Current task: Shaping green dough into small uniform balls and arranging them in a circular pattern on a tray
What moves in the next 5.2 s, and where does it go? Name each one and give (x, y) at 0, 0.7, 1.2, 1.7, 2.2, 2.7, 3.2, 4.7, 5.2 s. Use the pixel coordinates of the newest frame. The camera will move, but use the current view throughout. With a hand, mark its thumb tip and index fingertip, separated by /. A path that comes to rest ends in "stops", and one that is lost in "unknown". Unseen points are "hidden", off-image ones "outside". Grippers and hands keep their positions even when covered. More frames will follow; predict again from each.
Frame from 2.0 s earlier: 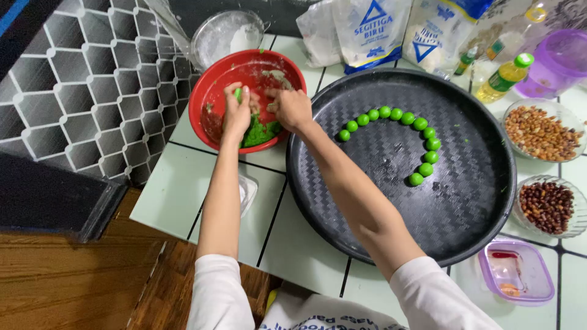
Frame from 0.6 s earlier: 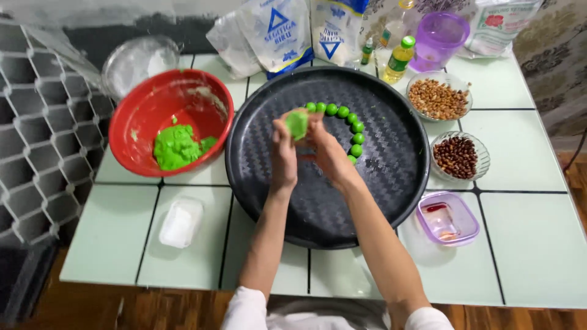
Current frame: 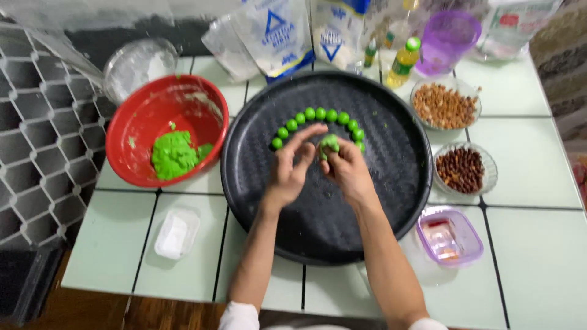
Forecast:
small piece of green dough: (328, 145) (328, 148) (322, 142) (289, 153) (306, 159) hidden hidden (294, 149) (328, 142)
left hand: (313, 145)/(322, 125) (314, 149)/(326, 134) (308, 148)/(311, 133) (300, 142)/(309, 143) (302, 149)/(313, 142) (327, 170)/(335, 146) (348, 177)/(343, 141) (277, 128)/(285, 96) (238, 127)/(286, 96)
right hand: (325, 147)/(316, 151) (332, 153)/(336, 123) (339, 146)/(340, 122) (338, 148)/(328, 131) (345, 147)/(337, 132) (329, 131)/(330, 102) (348, 128)/(361, 90) (295, 161)/(299, 126) (318, 151)/(318, 126)

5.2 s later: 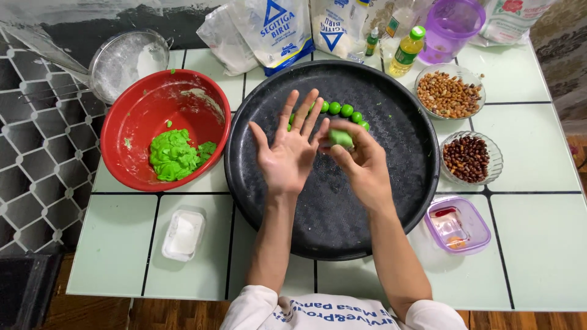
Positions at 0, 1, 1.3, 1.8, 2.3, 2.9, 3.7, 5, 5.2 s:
small piece of green dough: (340, 138) (326, 140) (324, 134) (307, 135) (317, 128) (312, 134) hidden (332, 136) (333, 139)
left hand: (247, 126)/(294, 91) (326, 138)/(331, 116) (314, 128)/(326, 124) (302, 122)/(313, 121) (305, 122)/(316, 117) (302, 125)/(317, 119) (319, 132)/(323, 127) (332, 135)/(339, 120) (325, 133)/(333, 125)
right hand: (330, 148)/(330, 121) (325, 140)/(328, 110) (331, 130)/(329, 111) (314, 133)/(317, 112) (321, 132)/(320, 113) (315, 136)/(315, 110) (318, 135)/(315, 134) (336, 140)/(339, 111) (338, 141)/(334, 113)

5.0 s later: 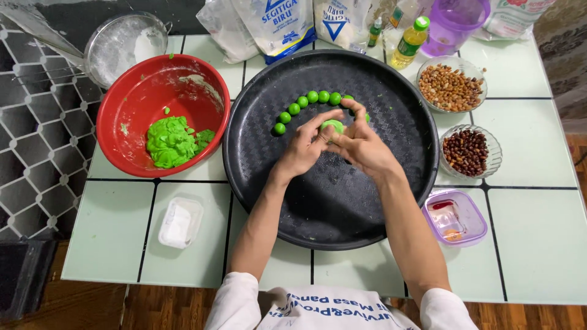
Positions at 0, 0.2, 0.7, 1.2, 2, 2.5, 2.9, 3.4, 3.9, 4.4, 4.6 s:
small piece of green dough: (332, 127) (333, 131) (312, 120) (314, 116) (350, 137) (327, 138) (326, 136) (336, 144) (327, 139) (323, 132) (327, 137)
left hand: (332, 127)/(339, 112) (325, 124)/(333, 116) (307, 113)/(313, 102) (307, 121)/(320, 110) (351, 152)/(357, 134) (345, 138)/(336, 127) (345, 138)/(338, 126) (338, 140)/(347, 134) (335, 139)/(337, 131) (338, 141)/(329, 127) (336, 140)/(333, 130)
right hand: (335, 132)/(340, 103) (338, 133)/(334, 105) (387, 103)/(352, 110) (401, 110)/(358, 87) (417, 111)/(386, 72) (354, 132)/(397, 81) (356, 146)/(390, 79) (360, 152)/(368, 87) (368, 146)/(368, 90) (377, 132)/(369, 88) (393, 128)/(369, 85)

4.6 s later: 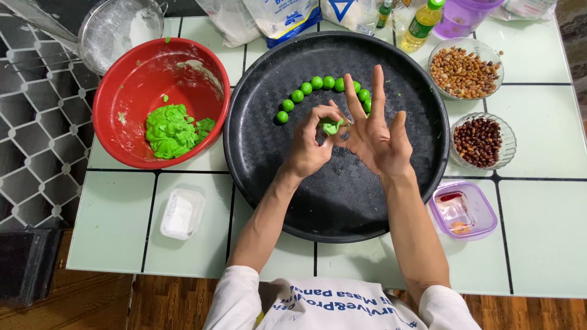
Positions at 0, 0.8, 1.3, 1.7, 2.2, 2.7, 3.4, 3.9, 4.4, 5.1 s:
small piece of green dough: (331, 126) (332, 116) (354, 124) (346, 134) (335, 146) (321, 137) hidden hidden hidden hidden
left hand: (341, 129)/(338, 119) (339, 124)/(337, 106) (350, 146)/(356, 115) (320, 132)/(327, 97) (343, 169)/(327, 129) (315, 143)/(326, 141) (331, 158)/(314, 110) (344, 159)/(361, 134) (346, 152)/(341, 115) (320, 124)/(309, 95)
right hand: (402, 117)/(378, 70) (423, 111)/(384, 68) (395, 97)/(375, 65) (396, 117)/(375, 76) (424, 120)/(414, 73) (391, 121)/(382, 75) (334, 118)/(324, 95) (345, 124)/(356, 64) (351, 110)/(369, 62) (322, 146)/(333, 105)

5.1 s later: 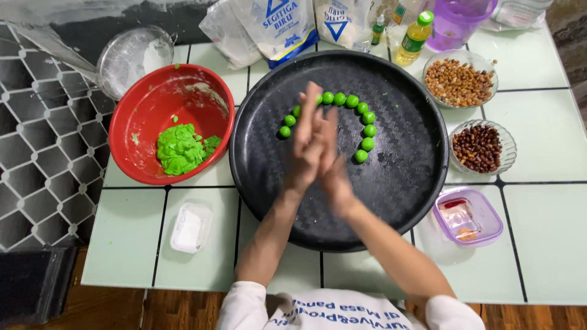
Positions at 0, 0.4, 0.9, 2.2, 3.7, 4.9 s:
small piece of green dough: hidden (288, 147) (324, 134) (330, 145) (289, 135) hidden
left hand: (319, 136)/(308, 110) (296, 135)/(308, 135) (284, 146)/(328, 112) (320, 140)/(332, 132) (274, 122)/(297, 111) (331, 128)/(328, 108)
right hand: (321, 157)/(330, 118) (418, 118)/(386, 76) (322, 141)/(328, 103) (330, 152)/(325, 121) (299, 183)/(295, 150) (319, 128)/(344, 94)

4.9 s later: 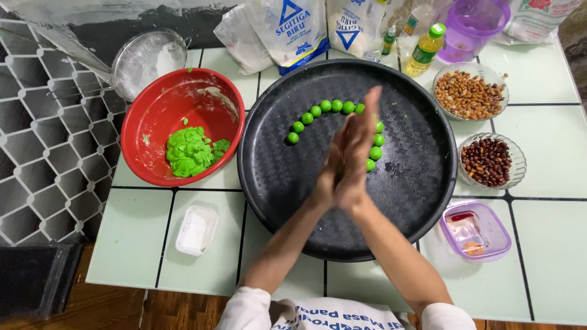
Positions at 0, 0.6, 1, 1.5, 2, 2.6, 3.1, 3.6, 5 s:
small piece of green dough: hidden (340, 160) (312, 137) (336, 142) (319, 135) (338, 147) (343, 143) (325, 140) (338, 143)
left hand: (341, 137)/(338, 116) (345, 160)/(355, 125) (306, 133)/(319, 128) (321, 131)/(340, 125) (318, 135)/(319, 112) (330, 140)/(336, 133) (338, 145)/(341, 130) (326, 135)/(332, 127) (320, 134)/(333, 131)
right hand: (329, 137)/(355, 105) (392, 124)/(410, 91) (334, 133)/(328, 115) (342, 141)/(343, 116) (342, 142)/(338, 117) (334, 154)/(340, 116) (353, 141)/(355, 121) (342, 148)/(342, 124) (348, 144)/(348, 119)

